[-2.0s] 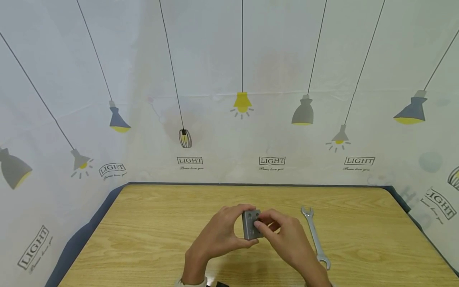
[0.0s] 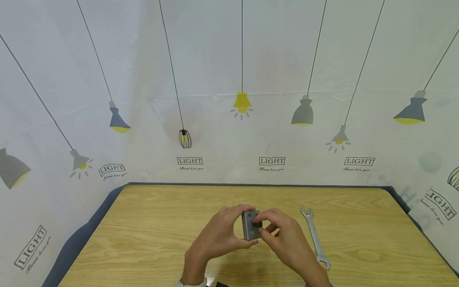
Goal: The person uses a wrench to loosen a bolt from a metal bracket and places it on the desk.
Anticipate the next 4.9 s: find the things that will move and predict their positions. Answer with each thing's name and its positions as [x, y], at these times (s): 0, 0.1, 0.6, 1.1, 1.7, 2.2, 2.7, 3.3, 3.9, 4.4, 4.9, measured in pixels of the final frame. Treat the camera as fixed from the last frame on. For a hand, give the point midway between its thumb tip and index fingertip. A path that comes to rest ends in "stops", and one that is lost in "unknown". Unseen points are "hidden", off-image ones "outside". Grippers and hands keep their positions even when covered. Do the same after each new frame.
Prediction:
right hand: [256, 223] [256, 223] [254, 212] [255, 218] [254, 219] [254, 219] [254, 220] [255, 222] [254, 220] [256, 214] [255, 218]

